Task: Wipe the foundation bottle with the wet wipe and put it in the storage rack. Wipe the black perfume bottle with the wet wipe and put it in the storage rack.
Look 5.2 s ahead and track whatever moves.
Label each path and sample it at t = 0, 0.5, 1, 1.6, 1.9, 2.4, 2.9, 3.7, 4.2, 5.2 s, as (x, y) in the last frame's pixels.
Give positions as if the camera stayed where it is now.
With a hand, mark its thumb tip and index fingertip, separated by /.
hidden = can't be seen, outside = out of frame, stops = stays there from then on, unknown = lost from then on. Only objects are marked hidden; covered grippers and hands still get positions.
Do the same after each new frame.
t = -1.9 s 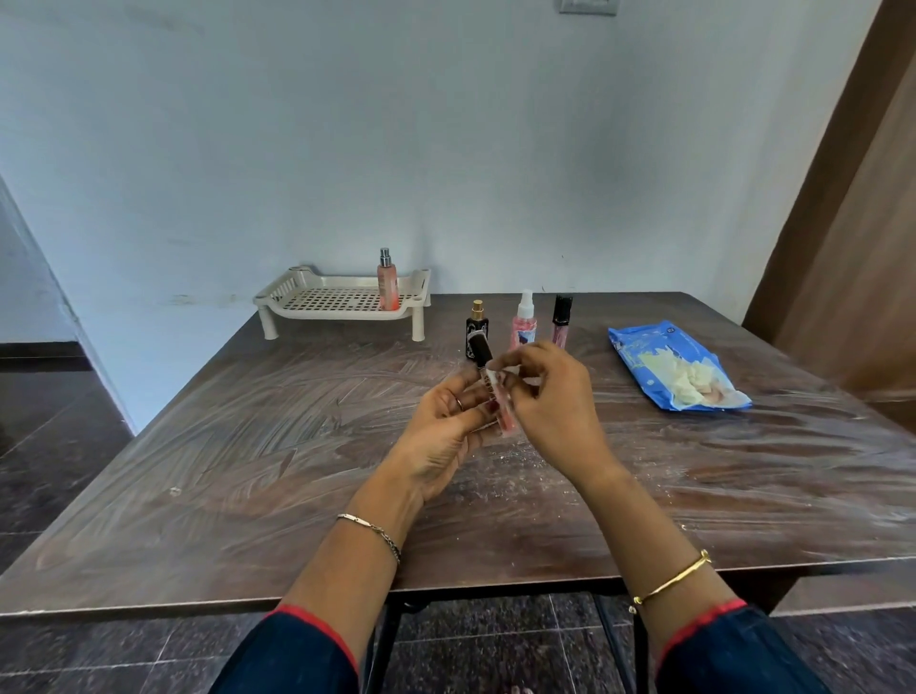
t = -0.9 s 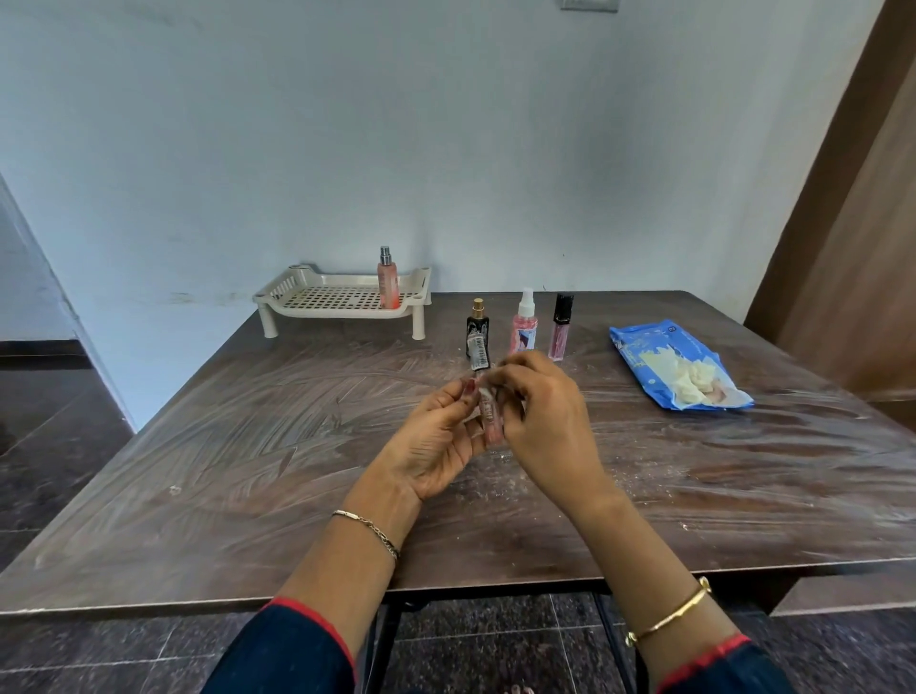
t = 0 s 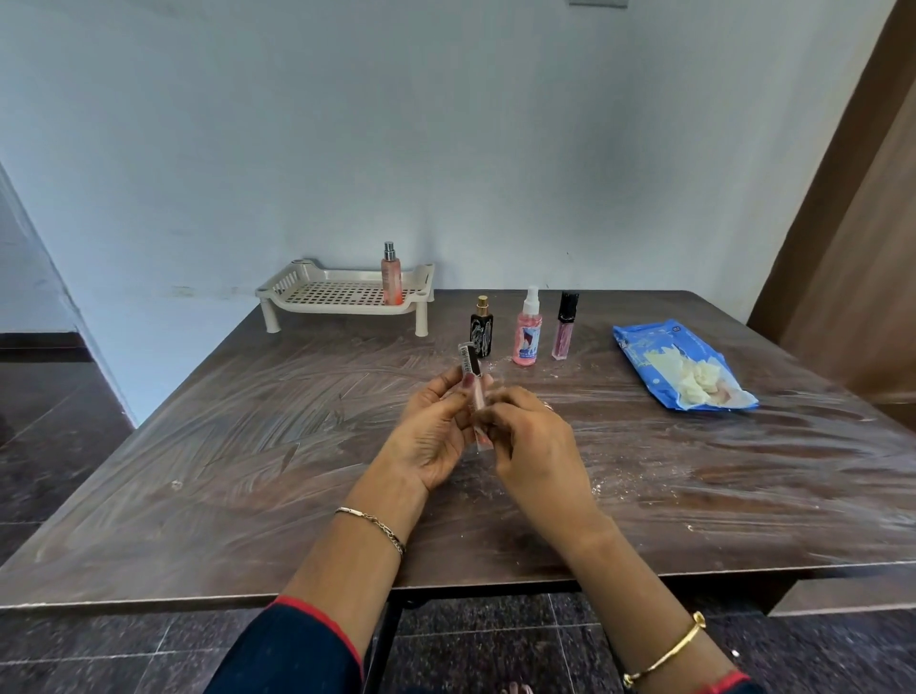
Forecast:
slim pink foundation bottle with black cap: (477, 392) (476, 387) (474, 386) (484, 390) (461, 385) (461, 384) (455, 374) (355, 273) (357, 261) (367, 272)
small crumpled white wet wipe: hidden hidden (473, 378) (478, 377) (480, 430) (510, 396) (502, 391) (455, 334) (444, 334) (454, 329)
left hand: (479, 383)/(484, 365) (474, 376)/(481, 365) (471, 377)/(480, 358) (476, 381)/(491, 368) (458, 367)/(472, 364) (452, 368)/(456, 363) (456, 366)/(444, 346) (353, 257)/(336, 223) (354, 250)/(347, 228) (366, 249)/(355, 215)
right hand: (486, 434)/(472, 420) (484, 425)/(470, 410) (477, 384)/(471, 368) (482, 383)/(477, 368) (490, 434)/(473, 411) (507, 400)/(512, 387) (499, 400)/(508, 389) (457, 335)/(460, 322) (445, 337)/(449, 324) (453, 330)/(459, 317)

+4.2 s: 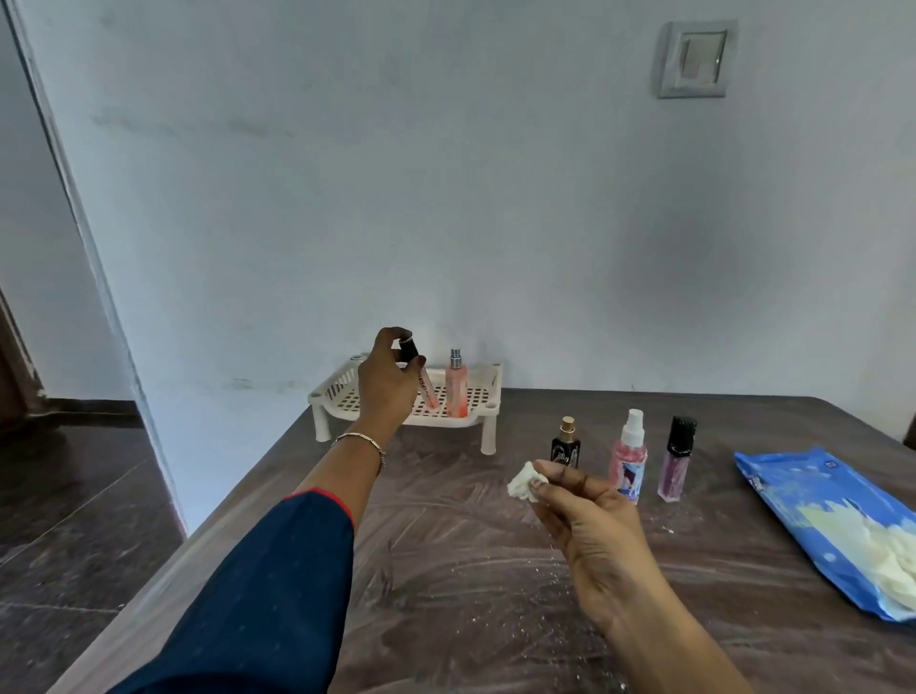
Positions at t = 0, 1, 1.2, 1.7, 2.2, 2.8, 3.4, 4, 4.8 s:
small crumpled white wet wipe: (527, 482) (540, 476) (560, 472) (596, 470) (633, 473) (623, 646) outside (607, 607) outside
black perfume bottle with gold nozzle: (565, 448) (565, 448) (565, 448) (559, 461) (551, 512) (573, 624) (567, 623) (588, 612) (583, 603)
left hand: (418, 360)/(411, 336) (431, 357)/(420, 321) (472, 341)/(466, 324) (576, 432)/(579, 424) (565, 458)/(559, 448) (602, 580)/(585, 568) (592, 592)/(574, 573) (610, 567)/(595, 557) (607, 571)/(592, 559)
right hand: (529, 488)/(532, 467) (539, 478)/(546, 459) (555, 474)/(565, 457) (595, 474)/(603, 458) (629, 476)/(648, 457) (638, 660)/(633, 620) outside (630, 636)/(605, 596) outside

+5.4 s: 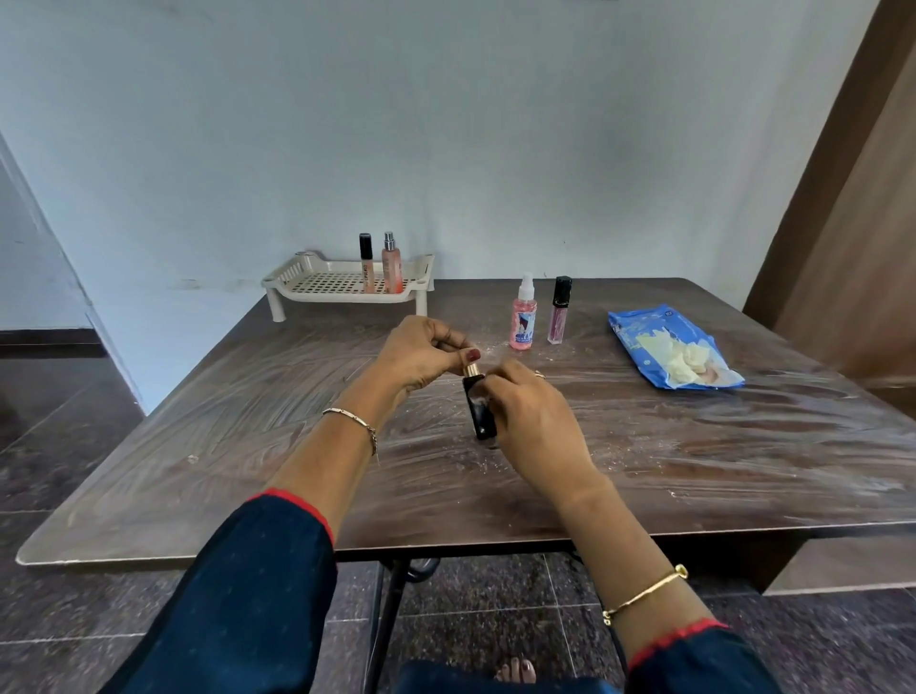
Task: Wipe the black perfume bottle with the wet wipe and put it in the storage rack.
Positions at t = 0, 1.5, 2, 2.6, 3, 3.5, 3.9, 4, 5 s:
small crumpled white wet wipe: hidden (467, 436) (498, 386) (470, 385) (461, 417) (514, 413) (489, 381) (473, 382) (465, 445)
black perfume bottle with gold nozzle: (479, 402) (470, 398) (467, 402) (466, 401) (461, 395) (460, 401) stops
left hand: (480, 359)/(474, 353) (476, 372)/(481, 357) (472, 368)/(473, 354) (460, 367)/(460, 354) (463, 369)/(459, 357) (455, 364)/(455, 351) (446, 375)/(459, 353) (449, 377)/(461, 355) (454, 365)/(461, 352)
right hand: (488, 424)/(476, 395) (484, 441)/(465, 432) (503, 390)/(496, 383) (480, 397)/(459, 369) (481, 426)/(465, 414) (516, 416)/(500, 408) (493, 394)/(487, 368) (483, 390)/(474, 370) (483, 442)/(470, 438)

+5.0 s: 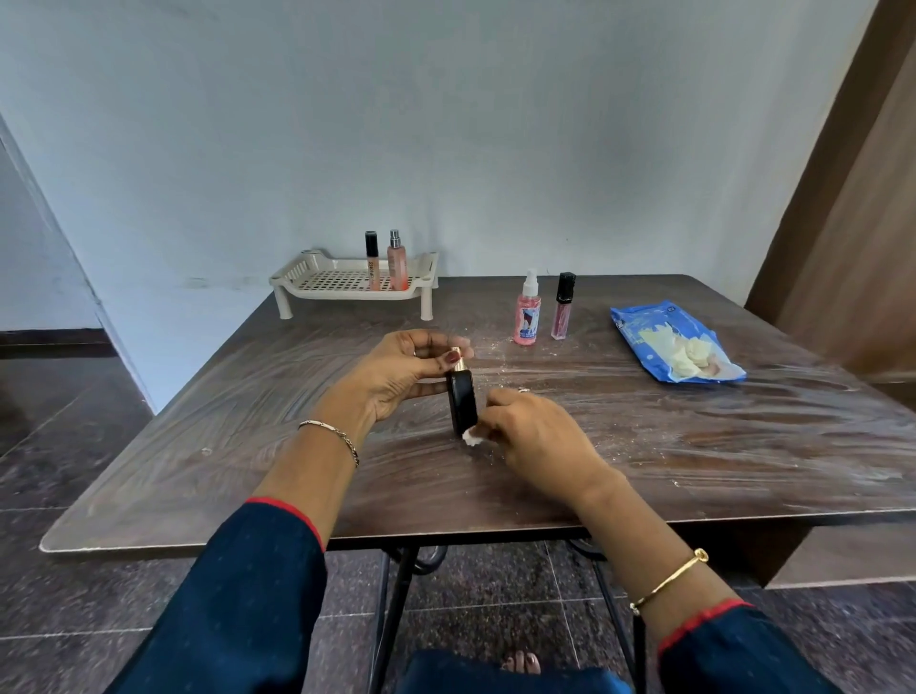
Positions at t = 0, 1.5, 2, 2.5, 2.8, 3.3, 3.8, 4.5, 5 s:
small crumpled white wet wipe: (472, 436) (463, 421) (497, 380) (451, 417) (462, 433) (452, 391) (474, 436) (464, 415) (463, 382)
right hand: (490, 434)/(477, 430) (481, 423)/(461, 407) (510, 385)/(495, 374) (473, 427)/(452, 414) (481, 432)/(458, 426) (469, 392)/(450, 385) (495, 423)/(468, 427) (483, 418)/(464, 409) (480, 387)/(456, 374)

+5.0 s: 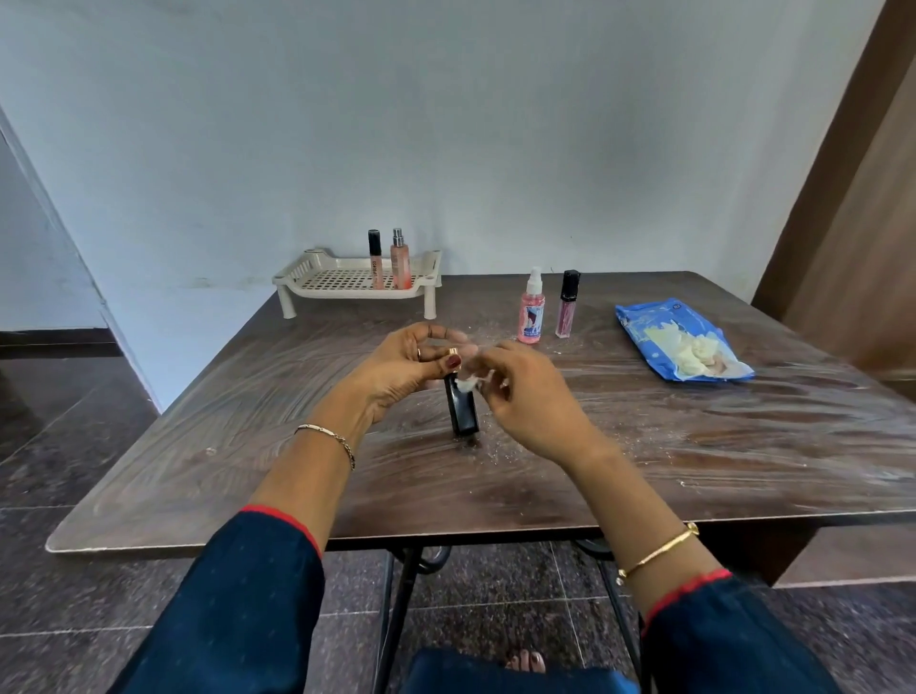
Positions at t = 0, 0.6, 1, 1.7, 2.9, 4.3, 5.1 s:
small crumpled white wet wipe: (467, 382) (462, 438) (461, 418) (459, 382) (445, 404) (478, 399) (495, 360)
black perfume bottle with gold nozzle: (461, 399) (459, 394) (457, 397) (447, 404) (445, 401) (467, 399) (479, 395)
left hand: (471, 362)/(470, 341) (470, 360)/(469, 347) (459, 363)/(461, 349) (444, 367)/(453, 349) (445, 367)/(453, 351) (485, 412)/(491, 372) (468, 394)/(482, 375)
right hand: (484, 387)/(460, 374) (484, 435)/(460, 426) (496, 428)/(472, 419) (451, 385)/(458, 366) (448, 403)/(446, 397) (481, 403)/(481, 389) (492, 364)/(495, 349)

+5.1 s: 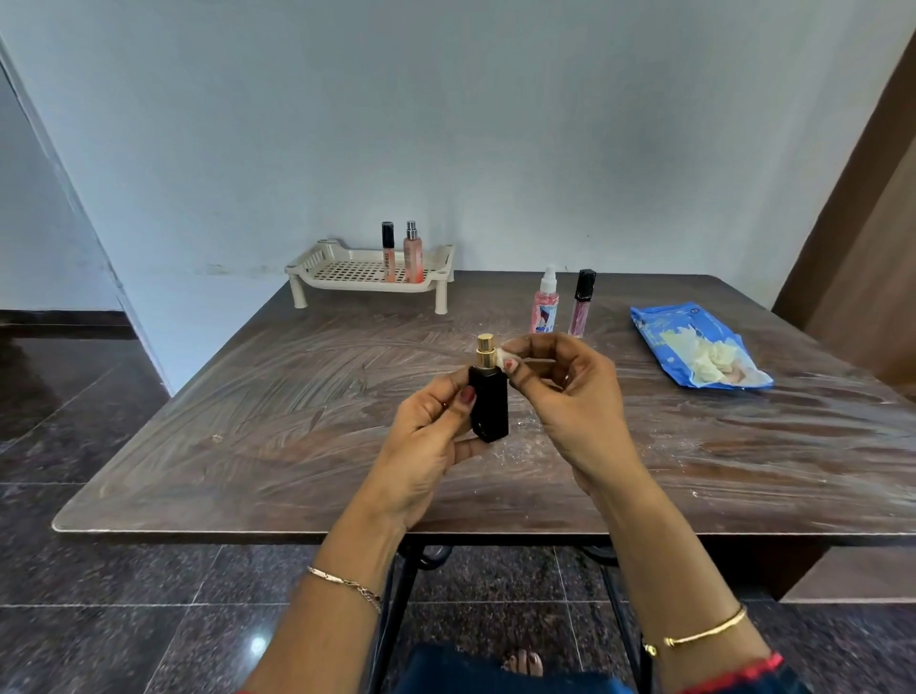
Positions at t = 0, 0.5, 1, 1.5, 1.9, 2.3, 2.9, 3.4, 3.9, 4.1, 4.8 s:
small crumpled white wet wipe: (505, 359) (510, 376) (500, 417) (494, 425) (489, 430) (505, 362) (492, 388) (473, 434) (472, 399) (473, 432) (477, 397)
black perfume bottle with gold nozzle: (488, 393) (474, 388) (461, 388) (464, 377) (460, 383) (486, 388) (485, 391) (468, 387) (470, 398) (464, 394) (478, 399)
left hand: (476, 393)/(492, 373) (475, 389)/(476, 375) (466, 382)/(460, 374) (473, 383)/(471, 372) (460, 377)/(458, 372) (476, 386)/(497, 370) (477, 389)/(495, 372) (448, 366)/(486, 372) (455, 376)/(492, 374) (446, 372)/(485, 374) (476, 374)/(503, 372)
right hand: (503, 363)/(506, 348) (506, 380)/(512, 368) (502, 435)/(498, 425) (481, 429)/(478, 416) (494, 445)/(491, 433) (512, 366)/(509, 351) (514, 404)/(499, 386) (495, 453)/(476, 438) (494, 416)/(475, 394) (497, 446)/(474, 424) (490, 414)/(482, 400)

